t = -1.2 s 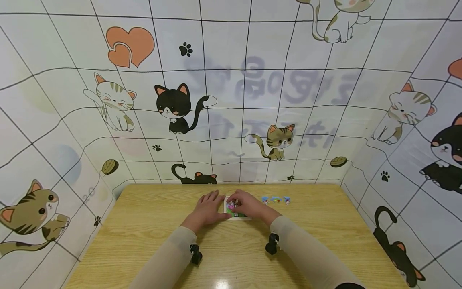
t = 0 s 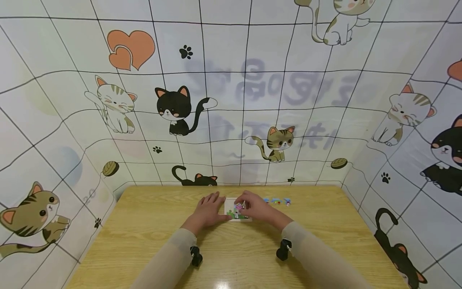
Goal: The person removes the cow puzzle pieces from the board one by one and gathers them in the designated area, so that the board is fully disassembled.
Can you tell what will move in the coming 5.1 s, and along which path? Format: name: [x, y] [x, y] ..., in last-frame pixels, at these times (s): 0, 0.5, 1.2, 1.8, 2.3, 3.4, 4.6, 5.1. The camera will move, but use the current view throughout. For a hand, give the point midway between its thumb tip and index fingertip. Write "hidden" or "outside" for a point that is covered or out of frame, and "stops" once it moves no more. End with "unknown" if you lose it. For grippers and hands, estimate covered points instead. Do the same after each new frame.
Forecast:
pink cow-face puzzle piece: [238, 207] [250, 209] [264, 208] [267, 210] [268, 211] [267, 211] hidden hidden
right hand: [240, 208] [251, 211] [266, 209] [270, 210] [270, 212] [270, 212] [243, 208] [239, 210]

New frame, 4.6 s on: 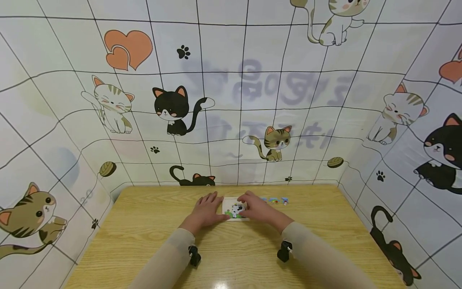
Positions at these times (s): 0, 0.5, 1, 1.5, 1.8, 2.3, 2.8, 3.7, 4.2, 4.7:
white cow-body puzzle piece: [236, 208] [236, 208] [236, 208] [236, 208] [236, 208] [236, 208] [236, 207] [238, 206] [242, 206] [252, 205]
right hand: [241, 208] [237, 209] [237, 209] [237, 210] [237, 208] [237, 207] [238, 206] [240, 205] [246, 204] [254, 204]

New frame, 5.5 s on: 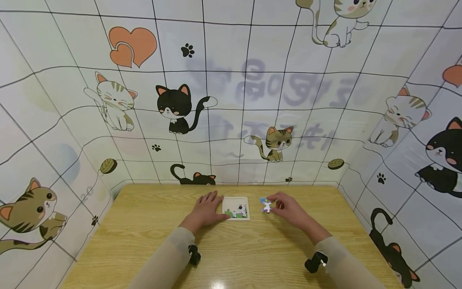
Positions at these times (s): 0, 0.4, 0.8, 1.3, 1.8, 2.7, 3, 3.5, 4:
white cow-body puzzle piece: [267, 206] [274, 207] [277, 209] [277, 210] [276, 212] [276, 212] [276, 212] hidden hidden
right hand: [271, 205] [278, 206] [280, 207] [281, 209] [280, 210] [280, 210] [279, 210] [266, 207] [247, 209]

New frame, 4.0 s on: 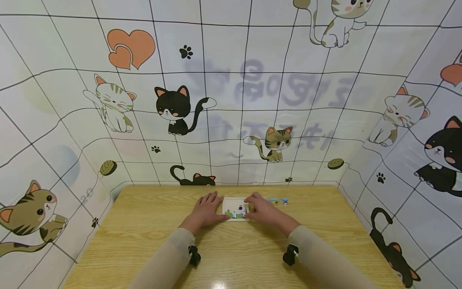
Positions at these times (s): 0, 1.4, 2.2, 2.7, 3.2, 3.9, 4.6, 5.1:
black-spotted cow-rump puzzle piece: [243, 209] [242, 208] [243, 207] [243, 207] [244, 206] [254, 206] [275, 207] [284, 208]
right hand: [247, 209] [243, 211] [244, 209] [245, 209] [244, 206] [255, 207] [278, 207] [287, 208]

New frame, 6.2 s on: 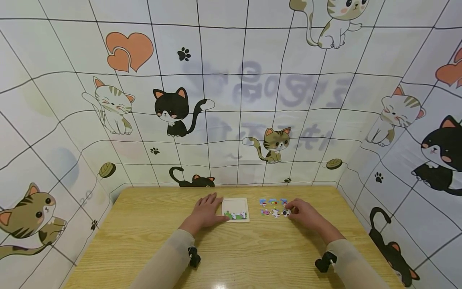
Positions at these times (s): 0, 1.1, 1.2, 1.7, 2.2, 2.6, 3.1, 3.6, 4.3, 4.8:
right hand: [289, 213] [280, 212] [274, 212] [250, 212] [235, 213] [231, 216] stops

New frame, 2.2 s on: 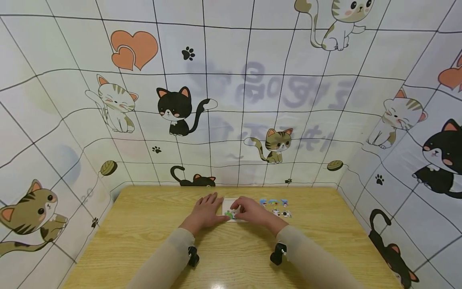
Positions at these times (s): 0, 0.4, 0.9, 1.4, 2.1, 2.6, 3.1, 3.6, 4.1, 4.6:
green grass puzzle piece: [228, 214] [229, 215] [228, 215] [228, 216] [228, 215] [229, 215] [229, 215] [231, 215] [243, 213] [257, 217]
right hand: [235, 213] [232, 215] [231, 215] [231, 215] [231, 216] [231, 215] [231, 215] [233, 214] [246, 213] [260, 217]

